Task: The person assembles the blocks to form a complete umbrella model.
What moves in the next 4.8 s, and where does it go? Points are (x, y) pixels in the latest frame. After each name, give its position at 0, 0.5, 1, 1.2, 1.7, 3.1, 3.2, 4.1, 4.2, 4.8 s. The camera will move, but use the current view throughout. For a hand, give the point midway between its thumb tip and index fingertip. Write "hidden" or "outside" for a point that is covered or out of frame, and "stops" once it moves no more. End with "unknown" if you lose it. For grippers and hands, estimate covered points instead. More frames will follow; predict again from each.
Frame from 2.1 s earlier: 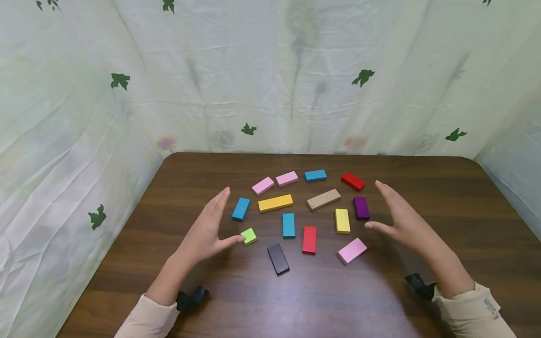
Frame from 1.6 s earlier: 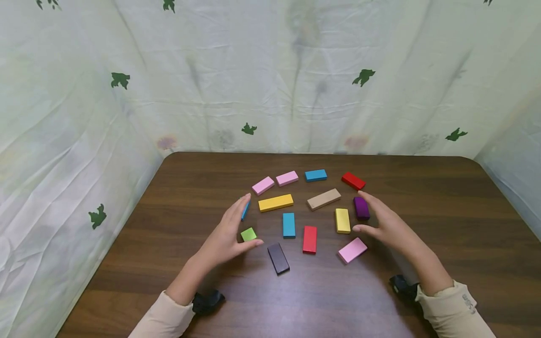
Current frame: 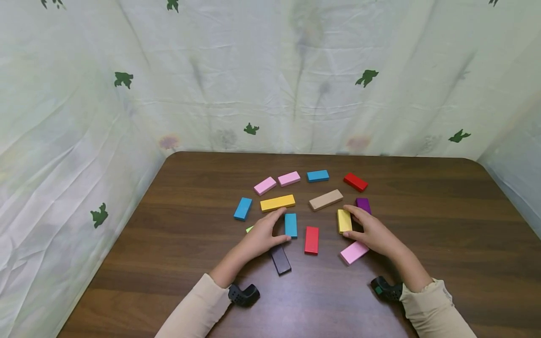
light blue block: (291, 225) (291, 225) (292, 227) (292, 231) (295, 249) (312, 302) (312, 304) (314, 301) stops
short yellow block: (344, 221) (345, 220) (347, 218) (345, 219) (342, 228) (321, 259) (321, 261) (317, 263) stops
left hand: (281, 222) (282, 223) (284, 226) (283, 231) (287, 249) (306, 301) (306, 302) (306, 299) (307, 298) (307, 294)
right hand: (335, 220) (336, 220) (336, 218) (335, 220) (332, 228) (309, 259) (308, 261) (304, 264) stops

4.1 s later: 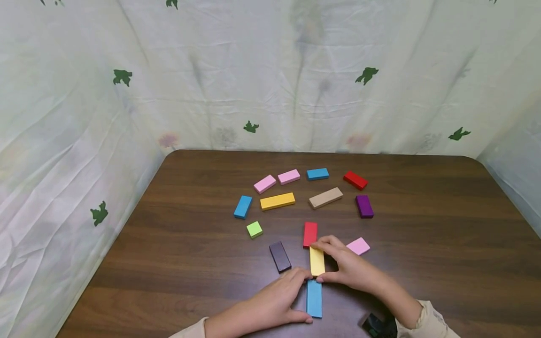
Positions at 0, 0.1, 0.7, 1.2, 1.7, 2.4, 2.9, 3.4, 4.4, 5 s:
light blue block: (314, 299) (315, 298) (315, 295) (317, 295) (317, 294) (316, 285) (315, 275) (314, 269) stops
short yellow block: (317, 261) (316, 260) (315, 262) (315, 262) (315, 262) (315, 253) (313, 246) (312, 241) stops
red block: (310, 235) (309, 234) (308, 233) (308, 233) (308, 233) (306, 227) (305, 221) (304, 217) hidden (308, 216)
black block: (280, 256) (280, 256) (280, 256) (280, 256) (280, 256) (277, 249) (276, 245) (273, 237) (280, 250) (280, 250)
left hand: (306, 297) (307, 295) (308, 292) (308, 293) (307, 291) (306, 281) (304, 271) (300, 256) unknown
right hand: (304, 261) (304, 261) (302, 262) (303, 266) (306, 271) (305, 264) (304, 256) (303, 250) unknown

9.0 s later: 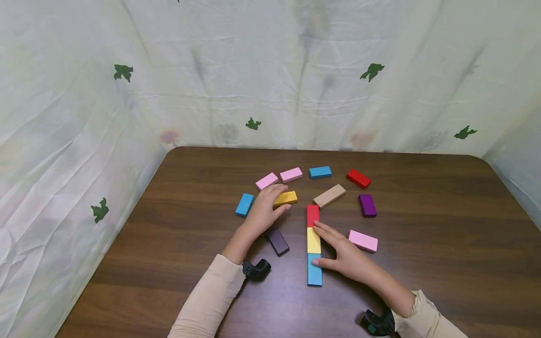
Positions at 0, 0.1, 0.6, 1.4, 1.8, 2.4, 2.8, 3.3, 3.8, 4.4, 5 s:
long yellow block: (281, 198) (281, 198) (281, 199) (286, 197) (289, 198) (292, 199) (295, 199) (296, 200) (296, 200) (308, 200) (308, 200)
left hand: (282, 197) (278, 196) (272, 198) (277, 196) (281, 197) (285, 198) (287, 198) (288, 199) (291, 200) (301, 213) (301, 214)

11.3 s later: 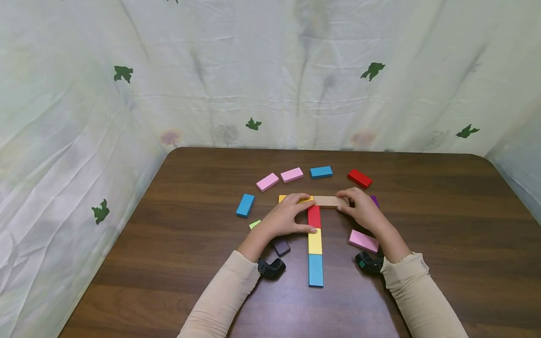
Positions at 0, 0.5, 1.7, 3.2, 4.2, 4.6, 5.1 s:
purple block: (374, 200) (374, 200) (374, 200) (368, 201) (357, 197) stops
right hand: (329, 202) (329, 199) (356, 197) (359, 199) (348, 196) stops

